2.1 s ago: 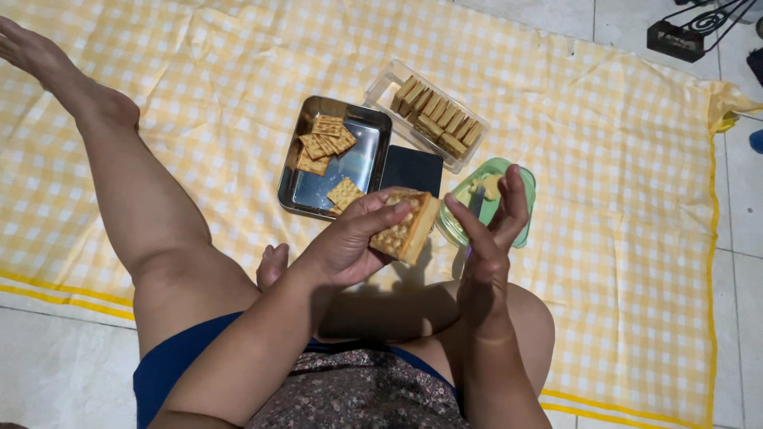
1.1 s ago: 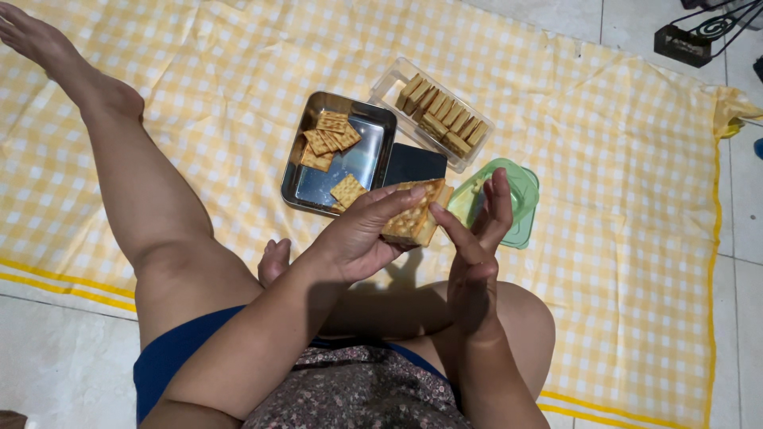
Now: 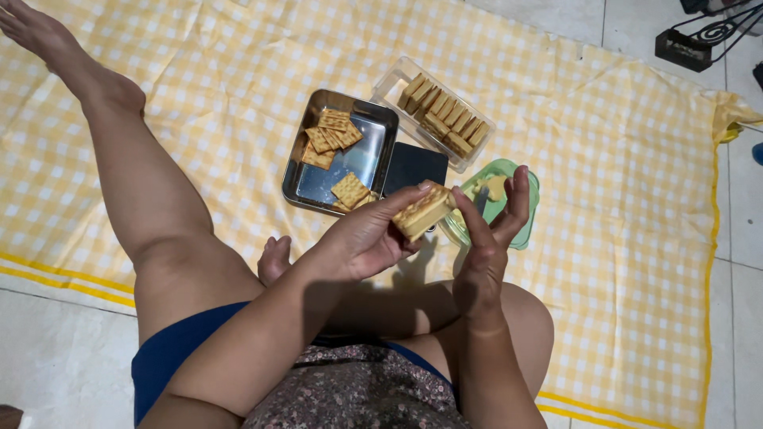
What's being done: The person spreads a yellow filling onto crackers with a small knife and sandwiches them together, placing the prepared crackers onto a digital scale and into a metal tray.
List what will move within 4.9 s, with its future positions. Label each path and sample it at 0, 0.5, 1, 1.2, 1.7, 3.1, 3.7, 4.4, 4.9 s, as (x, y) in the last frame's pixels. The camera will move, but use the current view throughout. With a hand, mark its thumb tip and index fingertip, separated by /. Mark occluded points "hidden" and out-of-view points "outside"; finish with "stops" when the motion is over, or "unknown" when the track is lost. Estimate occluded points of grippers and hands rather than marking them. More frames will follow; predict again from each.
filled cracker sandwich: (423, 211) (417, 201) (419, 194) (420, 202) (416, 200) (410, 190) (416, 194) (416, 200) (422, 201)
left hand: (430, 188)/(427, 200) (426, 175)/(419, 191) (420, 172)/(413, 188) (426, 177)/(421, 192) (422, 173)/(417, 186) (413, 158)/(406, 180) (416, 167)/(406, 187) (423, 172)/(408, 193) (426, 171)/(415, 191)
right hand: (490, 253)/(457, 188) (465, 248)/(437, 193) (463, 253)/(416, 202) (506, 230)/(457, 187) (428, 251)/(442, 190) (449, 273)/(443, 207) (409, 252)/(436, 193) (470, 263)/(452, 186) (432, 284)/(427, 202)

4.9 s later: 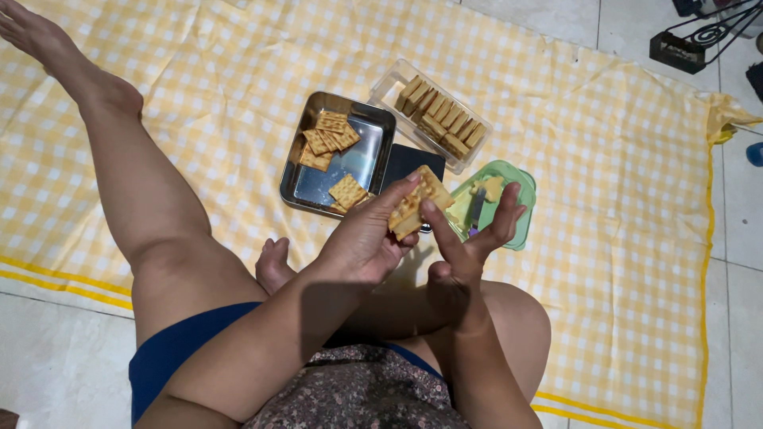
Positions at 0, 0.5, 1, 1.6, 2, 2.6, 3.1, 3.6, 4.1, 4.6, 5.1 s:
filled cracker sandwich: (418, 203) (415, 197) (417, 206) (405, 196) (401, 189) (407, 191) (416, 195) (430, 220) (431, 223) (430, 221) (418, 214)
left hand: (423, 173)/(412, 193) (417, 170)/(414, 186) (428, 185)/(425, 196) (413, 169)/(406, 187) (396, 170)/(400, 169) (406, 162)/(404, 185) (416, 185)/(406, 188) (422, 235)/(418, 204) (423, 236)/(418, 208) (426, 238)/(421, 205) (417, 227)/(415, 204)
right hand: (429, 285)/(424, 204) (404, 282)/(391, 218) (504, 240)/(448, 190) (406, 248)/(424, 192) (400, 257)/(418, 201) (394, 253)/(421, 188) (439, 221)/(489, 177) (438, 238)/(503, 184) (437, 243)/(518, 187) (438, 240)/(518, 185) (426, 229)/(482, 170)

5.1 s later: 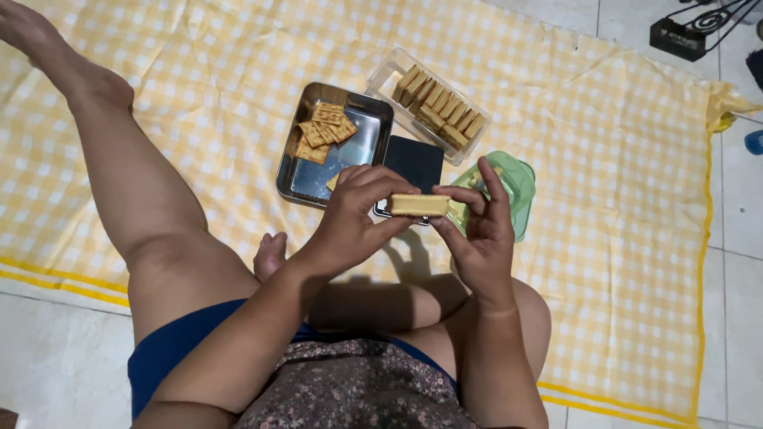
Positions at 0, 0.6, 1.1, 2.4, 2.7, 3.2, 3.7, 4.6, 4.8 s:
filled cracker sandwich: (420, 205) (425, 159) (417, 169) (422, 159) (417, 79) (411, 91) hidden hidden hidden
square cracker: (336, 182) (336, 182) (336, 182) (336, 182) (336, 182) (336, 182) (336, 182) (361, 161) (363, 166)
left hand: (419, 218)/(417, 195) (348, 215)/(333, 197) (327, 215)/(319, 200) (297, 219)/(278, 202) (299, 217)/(284, 203) (304, 214)/(286, 197) (304, 213)/(287, 196) (328, 174)/(325, 170) (344, 173)/(343, 172)
right hand: (428, 219)/(486, 159) (425, 163)/(449, 121) (452, 149)/(483, 131) (421, 150)/(437, 119) (423, 71)/(448, 55) (407, 68)/(439, 56) (378, 61)/(399, 44) (378, 156)/(359, 157) (389, 158)/(364, 163)

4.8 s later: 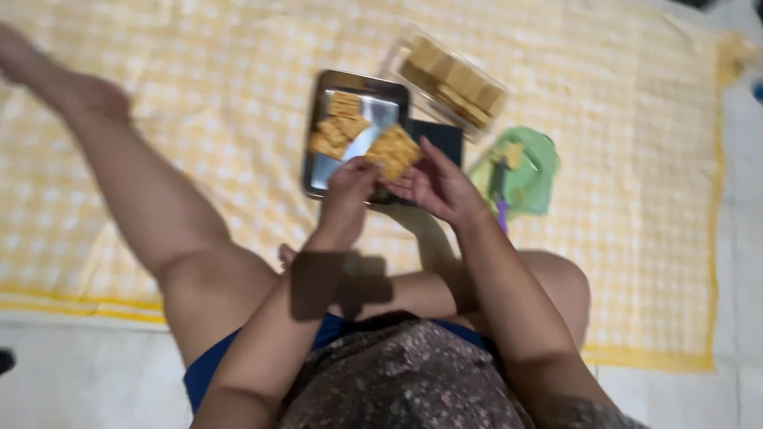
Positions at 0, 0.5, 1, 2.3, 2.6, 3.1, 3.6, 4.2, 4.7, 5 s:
square cracker: (392, 153) (359, 174) (352, 173) (375, 192) (375, 195) (406, 194) (413, 192) (411, 183) stops
small knife with purple handle: (501, 199) (506, 196) (553, 185) (511, 201) stops
lump of yellow filling: (514, 155) (514, 155) (514, 155) hidden hidden (507, 155) (426, 183) (418, 177) (407, 176) (410, 180)
left hand: (376, 163)/(373, 161) (355, 180)/(343, 191) (350, 180)/(338, 189) (379, 190)/(365, 189) (377, 192)/(365, 189) (405, 196)/(398, 183) (400, 180)/(401, 179) (407, 176)/(407, 168) (409, 176)/(400, 162) (409, 179)/(400, 164)
right hand: (423, 143)/(395, 150) (496, 185)/(514, 184) (540, 191)/(547, 185) (480, 180)/(481, 161) (483, 175)/(490, 166) (496, 161)/(512, 151) (432, 190)/(438, 175) (426, 190)/(431, 175) (431, 198)/(437, 176) (435, 198)/(436, 176)

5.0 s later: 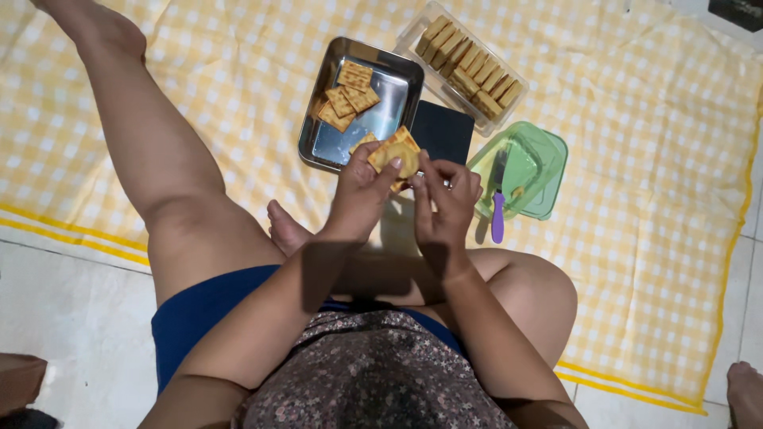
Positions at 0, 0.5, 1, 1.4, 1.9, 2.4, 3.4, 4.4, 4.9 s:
small knife with purple handle: (498, 195) (498, 195) (498, 195) (515, 188) (528, 182) (561, 170) stops
left hand: (398, 157)/(392, 142) (398, 153)/(398, 145) (399, 153)/(398, 144) (386, 149)/(385, 144) (377, 140)/(376, 139) (375, 145)/(374, 144) (377, 149)/(374, 146) (376, 150)/(372, 149) (391, 155)/(391, 153)
right hand: (418, 177)/(422, 153) (427, 174)/(460, 143) (419, 171)/(417, 157) (481, 141)/(498, 120) (525, 183)/(536, 173) (524, 187)/(522, 192) (499, 190)/(495, 190) (483, 201)/(490, 188) (430, 179)/(420, 162)

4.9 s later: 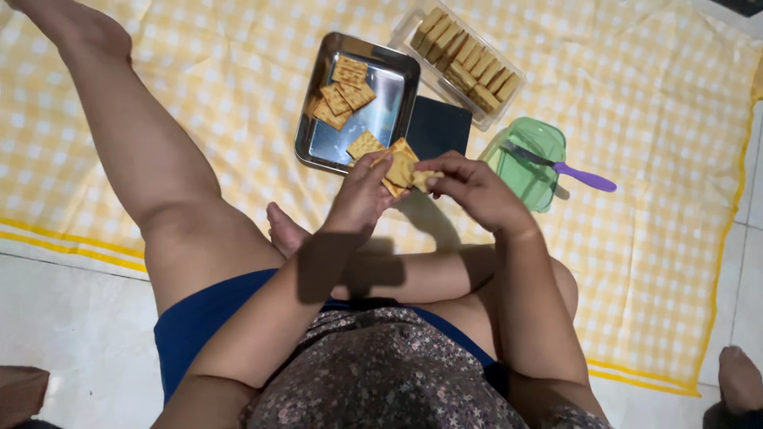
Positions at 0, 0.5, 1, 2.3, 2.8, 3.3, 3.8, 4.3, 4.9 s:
square cracker: (399, 168) (395, 166) (391, 159) (365, 181) (331, 169) (337, 160) (383, 154) (394, 144) (413, 143)
square cracker: (358, 93) (358, 93) (358, 93) (358, 93) (356, 94) (383, 108) (402, 143) (407, 140) (418, 155)
lump of yellow filling: (401, 170) (397, 166) (394, 159) hidden (332, 169) (338, 159) (386, 157) hidden hidden
left hand: (390, 157)/(389, 154) (389, 154)/(389, 152) (395, 156)/(387, 146) (363, 159)/(361, 164) (328, 159)/(321, 159) (326, 147)/(333, 150) (365, 136)/(387, 137) (402, 151)/(392, 142) (419, 170)/(406, 142)
right hand: (430, 182)/(420, 165) (419, 178)/(410, 152) (414, 174)/(416, 162) (369, 186)/(372, 166) (355, 124)/(359, 107) (400, 108)/(400, 103) (409, 166)/(405, 154) (395, 186)/(396, 169) (417, 175)/(425, 135)

